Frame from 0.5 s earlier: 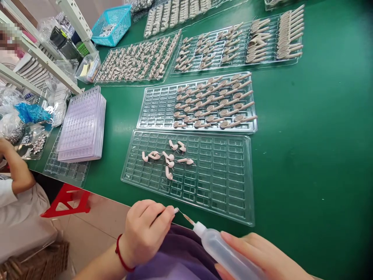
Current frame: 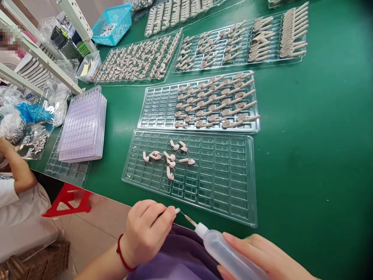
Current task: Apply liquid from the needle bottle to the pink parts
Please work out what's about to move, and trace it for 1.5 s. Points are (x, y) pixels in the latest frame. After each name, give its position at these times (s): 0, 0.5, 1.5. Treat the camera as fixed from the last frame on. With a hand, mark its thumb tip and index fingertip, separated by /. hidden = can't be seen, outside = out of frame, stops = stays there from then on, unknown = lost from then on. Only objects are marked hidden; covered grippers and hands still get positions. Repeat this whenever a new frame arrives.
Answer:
translucent needle bottle: hidden outside (205, 269)
small pink plastic part: (177, 211) (184, 240) (187, 236)
left hand: (169, 214)/(176, 210) (188, 243)/(186, 244) (192, 235)/(192, 244)

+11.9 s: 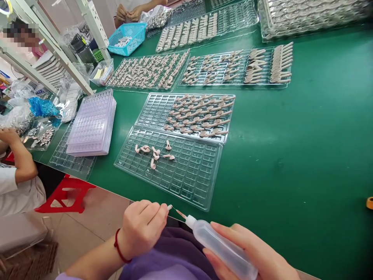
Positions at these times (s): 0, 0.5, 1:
small pink plastic part: (169, 208) (170, 207) (176, 228)
left hand: (164, 210)/(169, 208) (164, 209)/(169, 209) (178, 231)/(179, 232)

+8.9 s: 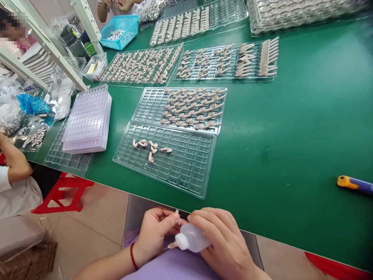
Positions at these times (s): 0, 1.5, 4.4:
translucent needle bottle: (194, 237) (230, 234) hidden
small pink plastic part: (177, 215) (178, 216) (156, 97)
left hand: (181, 215)/(179, 221) (178, 221)/(180, 215) (157, 96)/(154, 93)
right hand: (198, 223)/(189, 223) (205, 225)/(215, 220) unknown

